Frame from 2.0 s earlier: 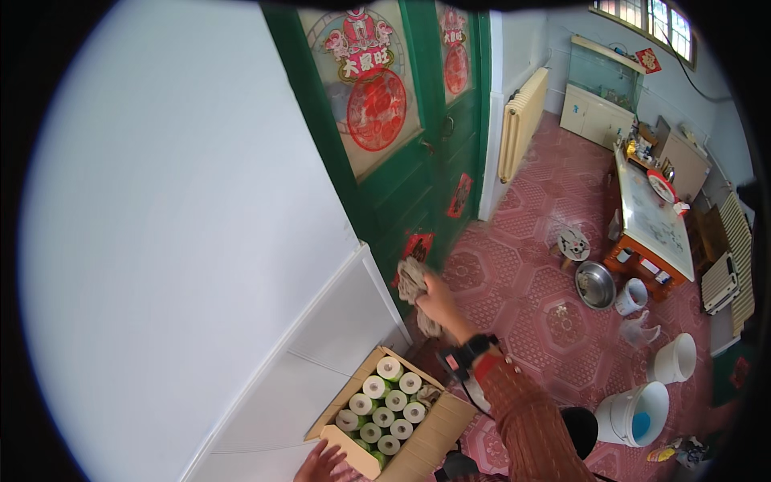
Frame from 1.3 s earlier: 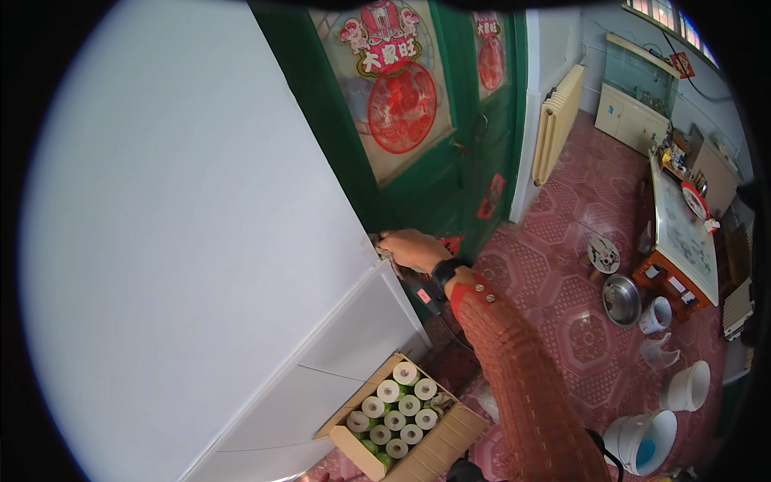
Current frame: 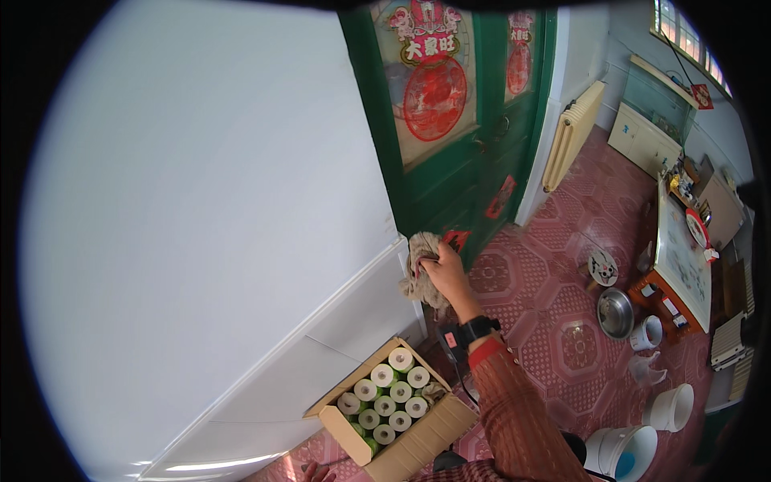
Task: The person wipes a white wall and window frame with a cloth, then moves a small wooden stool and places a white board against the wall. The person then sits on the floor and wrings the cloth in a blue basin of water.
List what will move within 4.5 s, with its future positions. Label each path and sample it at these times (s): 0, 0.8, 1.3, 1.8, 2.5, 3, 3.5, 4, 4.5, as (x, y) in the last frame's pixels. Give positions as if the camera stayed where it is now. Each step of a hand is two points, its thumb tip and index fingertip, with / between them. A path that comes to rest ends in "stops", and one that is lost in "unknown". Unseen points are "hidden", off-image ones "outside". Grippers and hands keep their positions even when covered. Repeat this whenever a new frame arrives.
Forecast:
gray-brown cloth: (420, 269) (386, 307) (335, 362) (298, 450) (287, 449) (292, 449) (350, 425) (398, 325) (387, 322)
left hand: (310, 481)/(317, 465) (303, 475)/(313, 461) (306, 481)/(314, 469) (291, 459)/(295, 443) (259, 455)/(278, 443) (246, 456)/(263, 443) (295, 445)/(315, 438) (372, 357)/(386, 355) (366, 351)/(380, 350)
right hand: (422, 258)/(426, 243) (395, 281)/(400, 267) (336, 358)/(324, 348) (302, 456)/(284, 446) (327, 457)/(321, 435) (355, 429)/(356, 433) (387, 379)/(379, 370) (414, 263)/(416, 248) (400, 253)/(396, 246)

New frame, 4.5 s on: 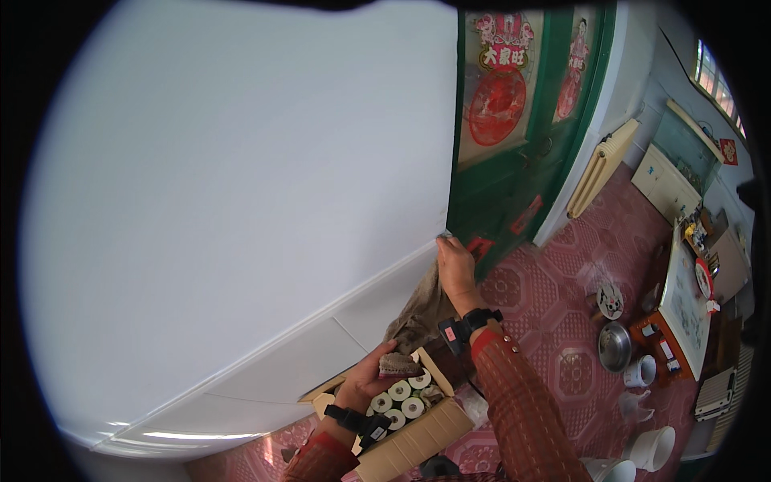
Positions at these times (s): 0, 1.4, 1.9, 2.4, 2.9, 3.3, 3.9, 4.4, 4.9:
gray-brown cloth: (418, 313) (294, 406) (244, 435) (219, 467) outside outside (297, 455) (312, 417) (306, 418)
left hand: (393, 340)/(405, 341) (281, 425)/(294, 422) (236, 456)/(247, 451) (207, 481)/(214, 473) outside outside/(199, 476) outside/(260, 470) (270, 469)/(274, 447) (270, 467)/(273, 446)
right hand: (441, 247)/(439, 240) (289, 340)/(286, 333) (225, 381)/(222, 376) (203, 433)/(199, 430) (237, 479)/(231, 470) (280, 477)/(275, 466) (323, 386)/(330, 365) (360, 291)/(367, 282) (347, 304)/(342, 293)

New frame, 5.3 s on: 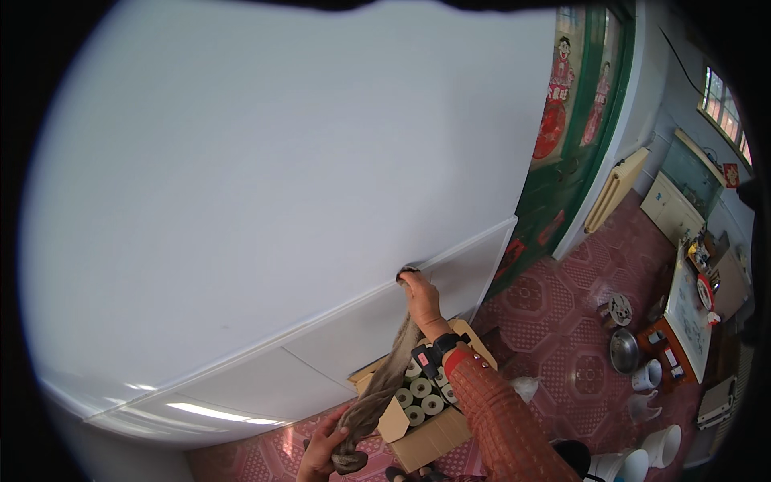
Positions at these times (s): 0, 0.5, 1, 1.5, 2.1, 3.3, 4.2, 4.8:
gray-brown cloth: (382, 386) (354, 405) (360, 408) (364, 417) (344, 440) (301, 419) (267, 431) (222, 451)
left hand: (347, 429)/(348, 410) (328, 443)/(328, 425) (306, 451)/(311, 440) (349, 426)/(354, 425) (320, 432)/(331, 429) (289, 446)/(290, 428) (265, 457)/(264, 442) (221, 469)/(222, 458)
right hand: (406, 283)/(402, 273) (328, 330)/(327, 322) (393, 334)/(370, 337) (379, 380)/(364, 383) (362, 398)/(351, 393) (308, 334)/(300, 328) (249, 362)/(244, 360) (192, 390)/(190, 386)

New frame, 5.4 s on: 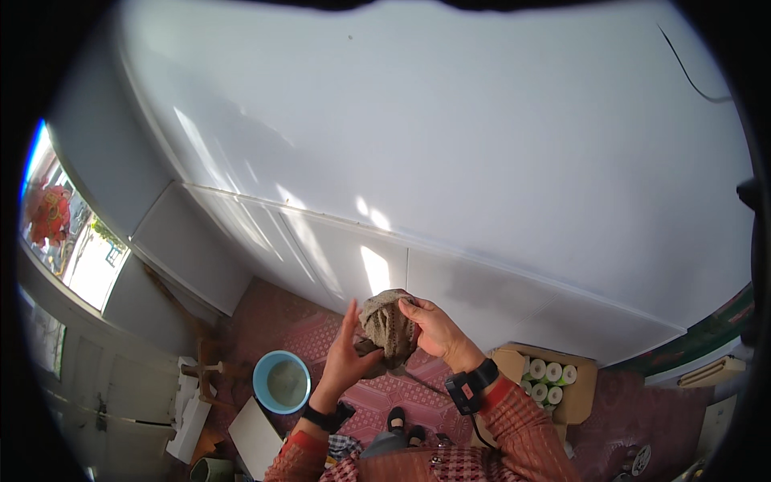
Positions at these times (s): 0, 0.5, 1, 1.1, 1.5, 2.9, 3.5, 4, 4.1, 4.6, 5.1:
gray-brown cloth: (388, 327) (400, 357) (455, 366) (448, 342) (443, 329) (311, 294) (305, 311) (306, 315) (304, 315) (336, 315) (360, 300)
left hand: (373, 343)/(361, 315) (380, 341)/(385, 333) (424, 358)/(428, 341) (420, 350)/(426, 338) (409, 341)/(415, 337) (301, 301)/(307, 293) (287, 288)/(305, 301) (285, 294)/(302, 301) (280, 294)/(298, 299) (315, 316)/(327, 316) (325, 302)/(338, 302)
right hand: (402, 300)/(388, 303) (438, 356)/(431, 343) (480, 296)/(482, 284) (491, 282)/(493, 271) (488, 275)/(485, 266) (310, 255)/(312, 252) (328, 291)/(332, 297) (327, 311)/(326, 309) (331, 325)/(332, 324) (341, 279)/(349, 267) (398, 252)/(401, 246)

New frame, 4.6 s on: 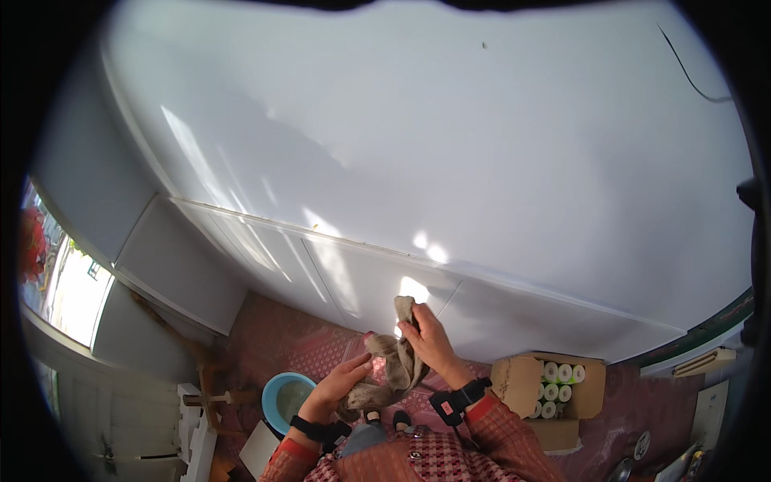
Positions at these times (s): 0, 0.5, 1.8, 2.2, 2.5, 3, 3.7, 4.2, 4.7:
gray-brown cloth: (394, 360) (416, 340) (340, 320) (307, 321) (312, 335) (315, 323) (323, 308) (342, 323) (344, 320)
left hand: (367, 364)/(375, 358) (377, 346)/(389, 342) (325, 338)/(336, 334) (297, 327)/(300, 315) (297, 321)/(305, 323) (298, 318)/(309, 319) (331, 334)/(326, 308) (336, 328)/(341, 311) (328, 324)/(339, 318)
right hand: (400, 323)/(407, 308) (450, 284)/(453, 277) (346, 258)/(345, 254) (291, 294)/(296, 289) (305, 309)/(307, 301) (329, 291)/(324, 295) (321, 307)/(317, 296) (340, 271)/(341, 258) (358, 259)/(358, 247)

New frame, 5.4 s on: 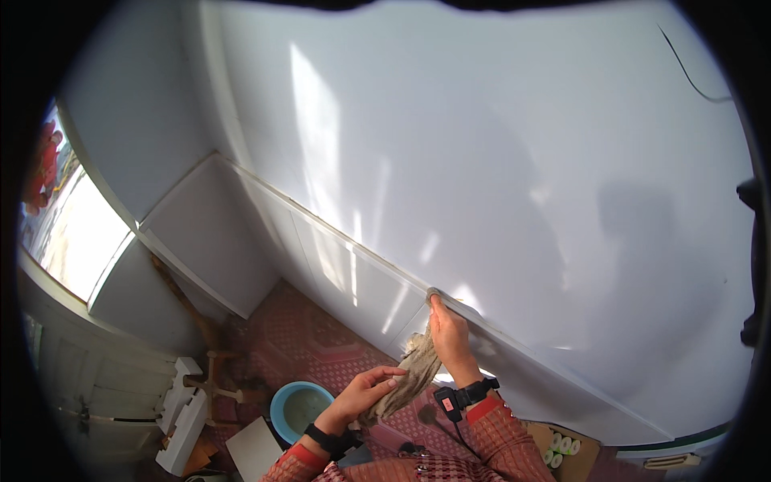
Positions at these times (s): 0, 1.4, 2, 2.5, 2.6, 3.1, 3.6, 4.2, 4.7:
gray-brown cloth: (413, 371) (344, 376) (343, 368) (376, 349) (388, 343) (395, 331) (360, 314) (319, 289) (285, 262)
left hand: (396, 382)/(405, 375) (339, 367)/(349, 367) (328, 356)/(343, 361) (344, 356)/(353, 361) (360, 355)/(368, 356) (385, 340)/(392, 343) (351, 316)/(362, 318) (303, 284)/(314, 286) (267, 255)/(278, 256)
right hand: (434, 310)/(434, 298) (326, 334)/(317, 329) (359, 341)/(364, 343) (421, 313)/(410, 325) (424, 312)/(415, 315) (409, 308)/(409, 285) (377, 281)/(368, 258) (331, 246)/(323, 228) (296, 221)/(289, 203)

